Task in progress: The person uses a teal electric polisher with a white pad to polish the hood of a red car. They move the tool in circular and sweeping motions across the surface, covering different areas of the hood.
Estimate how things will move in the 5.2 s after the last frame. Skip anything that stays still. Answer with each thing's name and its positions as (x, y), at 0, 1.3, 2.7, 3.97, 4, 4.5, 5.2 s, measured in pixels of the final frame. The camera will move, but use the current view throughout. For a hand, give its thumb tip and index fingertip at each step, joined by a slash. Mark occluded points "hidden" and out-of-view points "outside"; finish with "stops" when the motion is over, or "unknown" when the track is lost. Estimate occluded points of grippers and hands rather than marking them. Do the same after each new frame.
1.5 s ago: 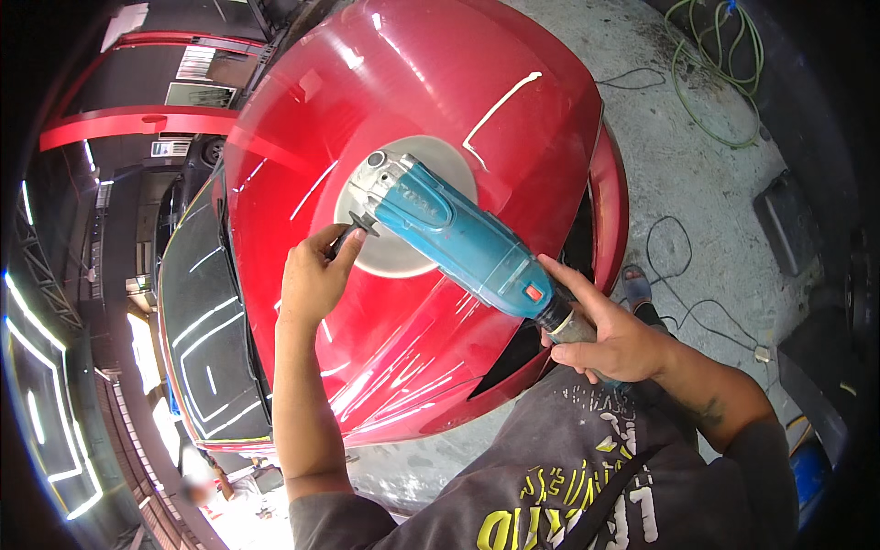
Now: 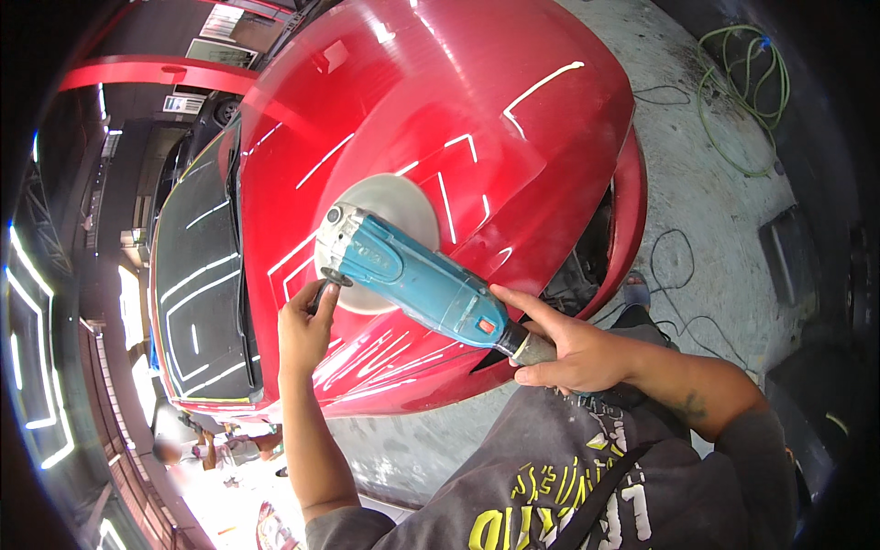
teal electric polisher with white pad: (403, 272) (476, 259) (561, 222) (414, 312) (403, 316) (408, 275) (387, 287)
left hand: (334, 287)/(332, 287) (403, 284)/(392, 282) (511, 242)/(486, 237) (366, 350)/(364, 346) (357, 353)/(357, 350) (342, 286)/(340, 279) (320, 299)/(318, 296)
right hand: (525, 383)/(499, 290) (610, 360)/(593, 288) (660, 315)/(659, 263) (526, 360)/(508, 292) (513, 363)/(495, 295) (525, 371)/(500, 276) (501, 387)/(480, 294)

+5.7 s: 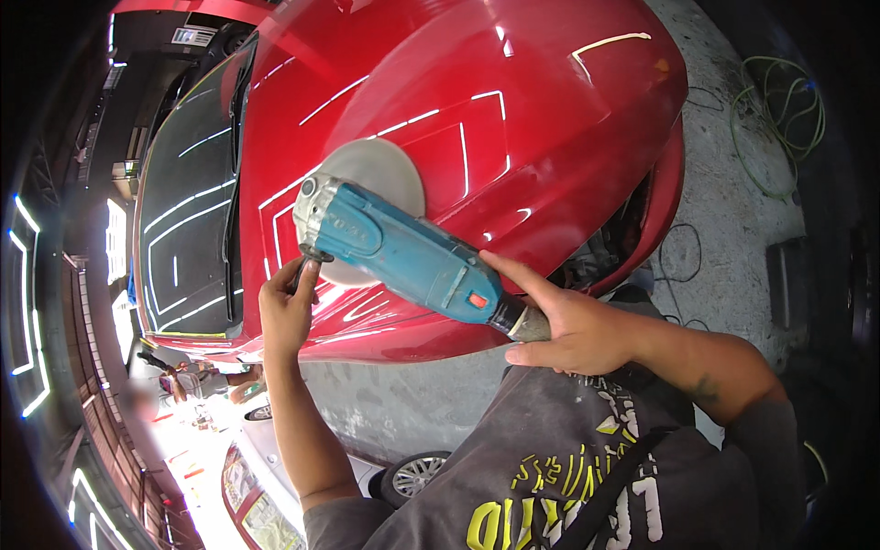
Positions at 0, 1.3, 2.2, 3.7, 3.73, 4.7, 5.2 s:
teal electric polisher with white pad: (388, 245) (491, 196) (354, 186) (408, 96) (405, 99) (408, 171) (480, 117)
left hand: (313, 261)/(315, 263) (389, 205)/(375, 204) (290, 197)/(298, 195) (324, 94)/(318, 106) (322, 98)/(317, 109) (331, 201)/(330, 193) (385, 115)/(373, 116)
right hand: (515, 359)/(488, 251) (619, 354)/(605, 253) (429, 311)/(441, 210) (495, 212)/(499, 142) (493, 213)/(498, 143) (538, 302)/(532, 197) (598, 296)/(596, 209)

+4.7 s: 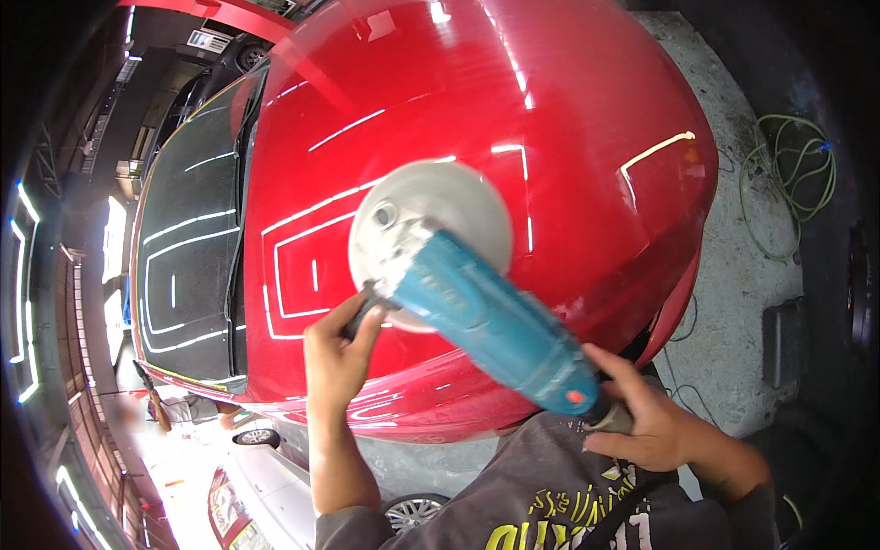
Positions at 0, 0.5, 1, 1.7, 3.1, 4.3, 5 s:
teal electric polisher with white pad: (470, 301) (555, 257) (526, 266) (488, 277) (585, 186) (395, 238) (352, 284)
left hand: (376, 312)/(371, 297) (455, 240)/(432, 228) (424, 256)/(409, 248) (388, 282)/(376, 274) (483, 139)/(460, 141) (317, 246)/(324, 251) (286, 290)/(293, 306)
right hand: (589, 448)/(592, 346) (635, 436)/(639, 346) (622, 437)/(620, 348) (597, 441)/(599, 341) (665, 344)/(671, 255) (500, 363)/(494, 262) (443, 383)/(431, 305)

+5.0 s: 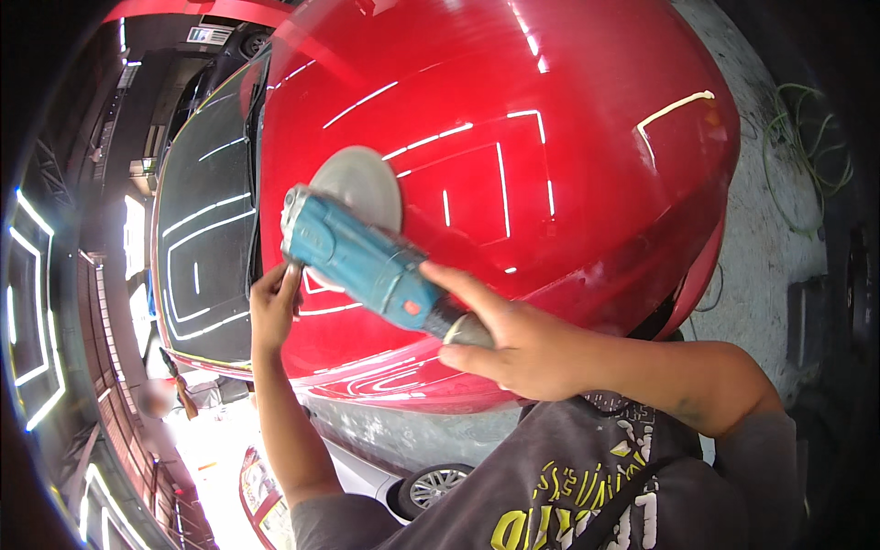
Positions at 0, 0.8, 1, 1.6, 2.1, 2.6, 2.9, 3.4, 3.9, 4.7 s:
teal electric polisher with white pad: (356, 254) (598, 257) (575, 294) (382, 346) (592, 239) (537, 259) (490, 283) (432, 364) (666, 298) (457, 392)
left hand: (294, 266)/(303, 280) (524, 292)/(495, 262) (502, 338)/(477, 310) (328, 361)/(333, 352) (492, 223)/(467, 209) (428, 255)/(409, 245) (387, 293)/(381, 287) (369, 398)/(374, 399) (617, 383)/(599, 335) (402, 424)/(392, 410)
right hand: (446, 352)/(434, 271) (705, 419)/(727, 328) (676, 443)/(704, 351) (484, 447)/(470, 356) (666, 417)/(683, 328) (637, 429)/(645, 331) (603, 434)/(605, 334) (555, 444)/(552, 351) (766, 391)/(760, 351) (554, 468)/(569, 395)

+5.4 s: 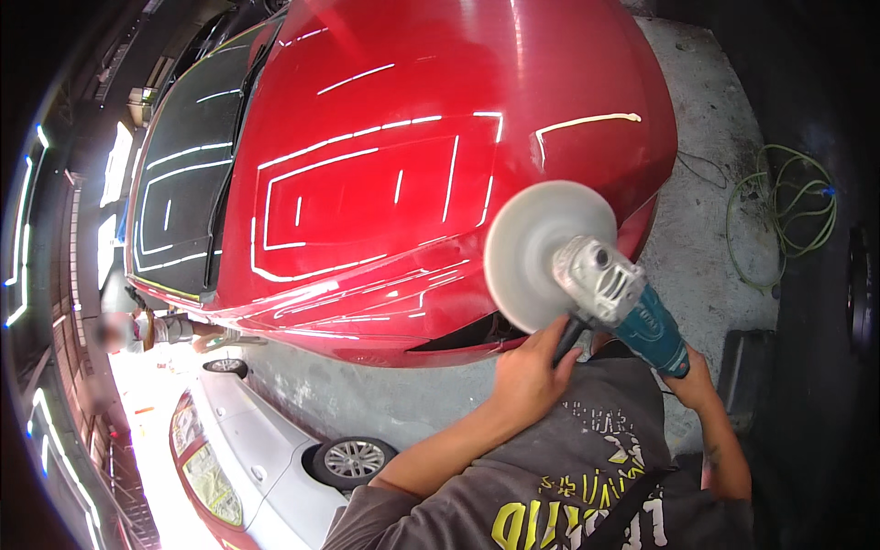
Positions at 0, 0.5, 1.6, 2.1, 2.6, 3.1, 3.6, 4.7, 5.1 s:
teal electric polisher with white pad: (605, 289) (387, 319) (465, 289) (349, 308) (427, 263) (433, 257) (349, 289) (437, 191) (396, 206)
left hand: (577, 352)/(562, 314) (351, 365)/(335, 354) (390, 322)/(383, 304) (288, 325)/(289, 315) (352, 256)/(353, 242) (348, 249)/(348, 238) (290, 300)/(293, 290) (354, 150)/(355, 151) (318, 183)/(321, 183)
right hand: (664, 374)/(667, 343) (508, 387)/(492, 314) (559, 400)/(577, 325) (423, 405)/(433, 323) (506, 409)/(532, 323) (510, 409)/(533, 328) (441, 405)/(439, 322) (502, 341)/(525, 264) (468, 343)/(482, 266)

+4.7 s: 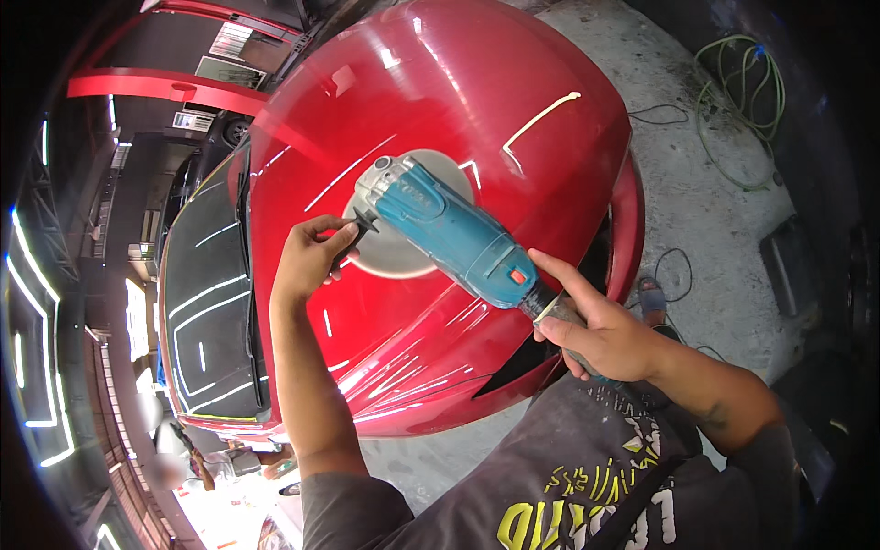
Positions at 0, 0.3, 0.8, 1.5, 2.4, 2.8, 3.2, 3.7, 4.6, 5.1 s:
teal electric polisher with white pad: (437, 230) (409, 257) (359, 326) (465, 303) (329, 360) (366, 258) (382, 216) (345, 280) (429, 293) (384, 337)
left hand: (354, 226)/(356, 229) (334, 266)/(337, 267) (307, 348)/(310, 343) (409, 351)/(402, 338) (300, 388)/(302, 382) (318, 281)/(321, 276) (316, 243)/(317, 244) (289, 327)/(291, 326) (373, 354)/(365, 347) (342, 392)/(343, 391)
right hand: (548, 330)/(538, 258) (518, 344)/(503, 276) (452, 396)/(431, 338) (615, 381)/(596, 306) (417, 416)/(377, 356) (471, 340)/(453, 271) (502, 304)/(485, 244) (449, 308)/(418, 269) (609, 324)/(553, 269) (517, 354)/(471, 313)

